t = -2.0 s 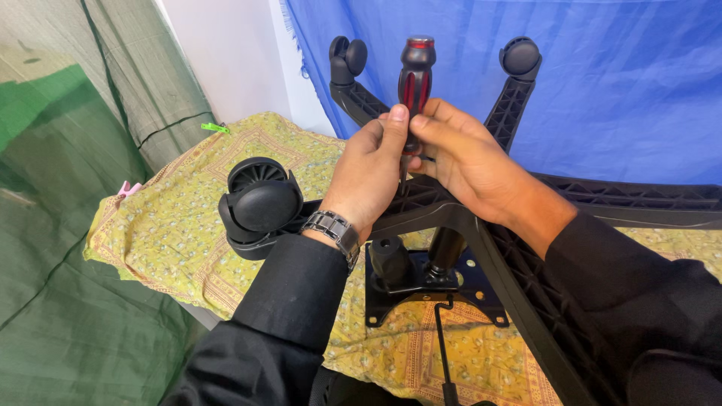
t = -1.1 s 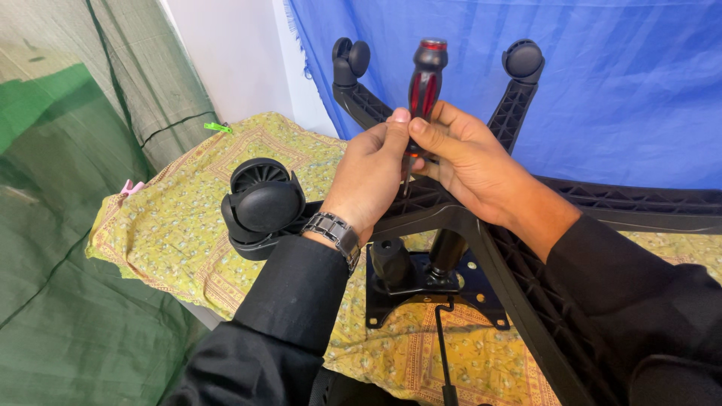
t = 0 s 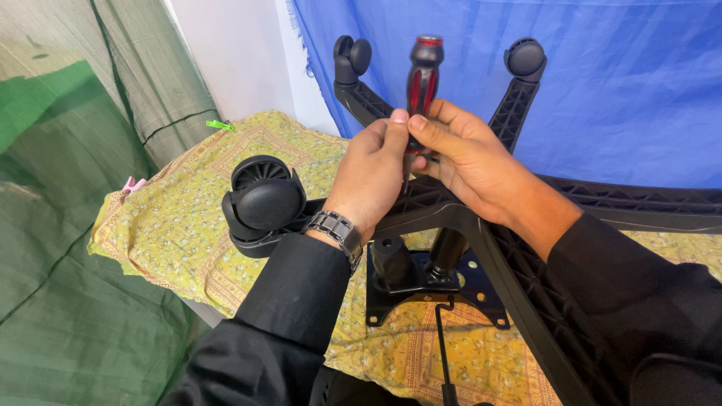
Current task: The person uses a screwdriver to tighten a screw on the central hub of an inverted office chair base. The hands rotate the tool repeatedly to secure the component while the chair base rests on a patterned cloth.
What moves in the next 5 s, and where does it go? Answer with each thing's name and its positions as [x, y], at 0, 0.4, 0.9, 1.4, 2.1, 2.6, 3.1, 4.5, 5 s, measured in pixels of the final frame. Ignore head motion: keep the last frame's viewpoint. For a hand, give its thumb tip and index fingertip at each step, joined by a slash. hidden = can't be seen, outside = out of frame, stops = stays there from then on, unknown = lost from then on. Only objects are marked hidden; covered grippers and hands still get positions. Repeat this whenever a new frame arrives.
left hand: [401, 115]/[423, 137] [404, 113]/[429, 132] [408, 113]/[426, 124] [402, 108]/[428, 124] [405, 108]/[429, 131] [402, 109]/[424, 111] [403, 112]/[425, 127] [410, 105]/[433, 129] [402, 114]/[420, 118]
right hand: [418, 117]/[405, 120] [420, 111]/[403, 119] [427, 102]/[400, 115] [428, 107]/[399, 114] [421, 112]/[405, 118] [427, 107]/[400, 114] [425, 111]/[405, 119] [425, 100]/[395, 108] [428, 115]/[395, 115]

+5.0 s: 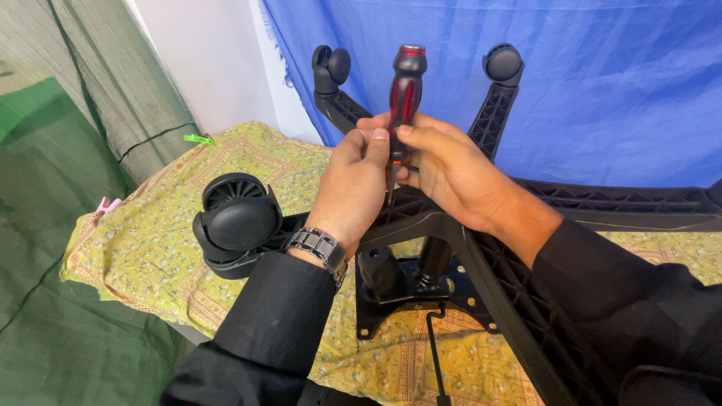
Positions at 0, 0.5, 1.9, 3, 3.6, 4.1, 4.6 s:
left hand: [383, 127]/[401, 130] [383, 122]/[402, 124] [380, 120]/[406, 137] [375, 118]/[407, 146] [368, 116]/[404, 145] [373, 118]/[405, 137] [375, 118]/[397, 142]
right hand: [408, 127]/[377, 127] [412, 111]/[379, 124] [408, 117]/[378, 125] [399, 122]/[386, 136] [405, 120]/[391, 134] [402, 120]/[378, 127] [398, 125]/[384, 129]

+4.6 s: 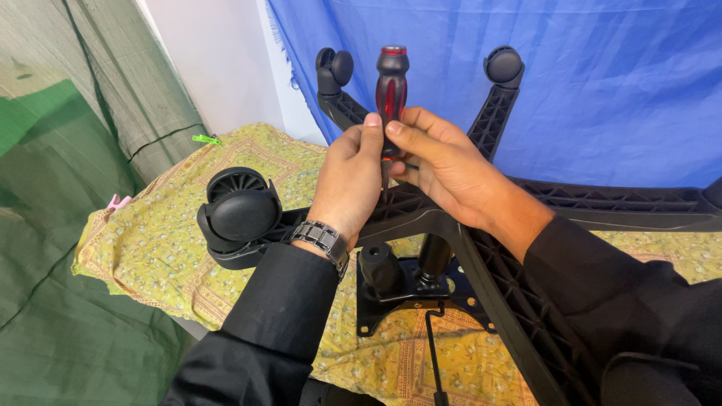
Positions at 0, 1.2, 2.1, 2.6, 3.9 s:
left hand: [374, 117]/[397, 141] [381, 119]/[406, 140] [389, 119]/[406, 138] [393, 123]/[406, 141] [385, 122]/[402, 144]
right hand: [396, 124]/[384, 128] [394, 123]/[380, 125] [398, 124]/[384, 124] [403, 126]/[377, 128] [413, 125]/[379, 123]

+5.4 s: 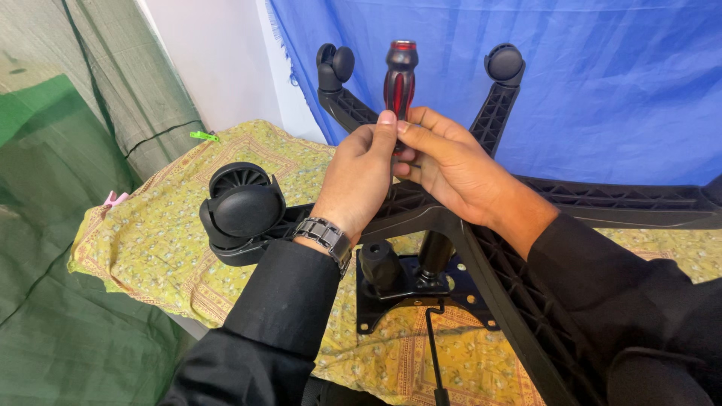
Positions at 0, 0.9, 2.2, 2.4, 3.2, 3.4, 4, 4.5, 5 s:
red and black screwdriver: [397, 112] [403, 112] [404, 113] [406, 111] [412, 114] [403, 111] stops
left hand: [389, 114]/[407, 141] [390, 120]/[406, 137] [407, 139]/[406, 137] [409, 145]/[397, 137] [401, 138]/[404, 135] [408, 141]/[401, 136] [396, 129]/[399, 129] [404, 139]/[392, 130] [408, 141]/[391, 130]
right hand: [401, 120]/[392, 126] [404, 115]/[394, 123] [420, 110]/[388, 114] [403, 113]/[394, 123] [426, 109]/[388, 109] [402, 115]/[382, 124] [407, 112]/[394, 123] [407, 108]/[399, 124] [402, 114]/[391, 121]

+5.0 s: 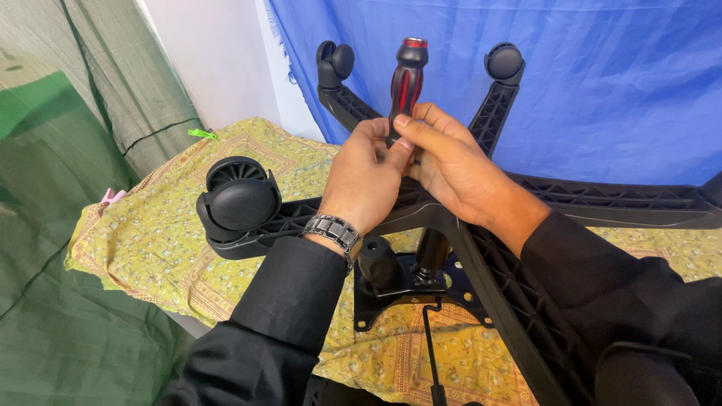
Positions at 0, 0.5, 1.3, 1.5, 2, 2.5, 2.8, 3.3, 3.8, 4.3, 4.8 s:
left hand: [408, 139]/[392, 128] [406, 131]/[396, 121] [411, 144]/[399, 132] [409, 140]/[409, 134] [416, 147]/[400, 128] [417, 147]/[398, 130] [409, 146]/[401, 139] [417, 146]/[406, 135] [413, 137]/[396, 129] [411, 140]/[398, 129] [414, 137]/[401, 125]
right hand: [403, 112]/[391, 119] [414, 104]/[398, 117] [405, 115]/[393, 116] [417, 106]/[390, 109] [410, 108]/[386, 116] [412, 111]/[389, 114] [419, 109]/[390, 111] [411, 110]/[397, 121] stops

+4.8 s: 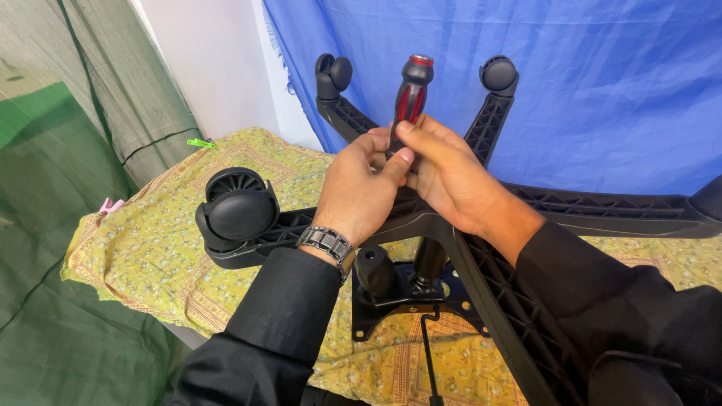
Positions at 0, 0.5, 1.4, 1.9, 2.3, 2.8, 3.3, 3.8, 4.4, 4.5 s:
red and black screwdriver: [404, 122] [399, 124] [395, 125] [396, 124] [395, 122] [396, 123] [403, 122] [442, 128] [375, 120] [372, 127]
left hand: [409, 150]/[397, 137] [407, 157]/[399, 150] [404, 151]/[397, 145] [402, 149]/[398, 142] [403, 150]/[393, 144] [410, 153]/[394, 138] [406, 155]/[393, 138] [381, 212]/[362, 201] [328, 333]/[331, 330] [285, 342]/[284, 355]
right hand: [404, 122]/[389, 128] [417, 122]/[391, 123] [411, 127]/[386, 124] [408, 128]/[386, 129] [409, 126]/[386, 130] [405, 124]/[384, 130] [403, 128]/[391, 132] [455, 118]/[440, 118] [389, 99]/[373, 100] [383, 111]/[369, 114]

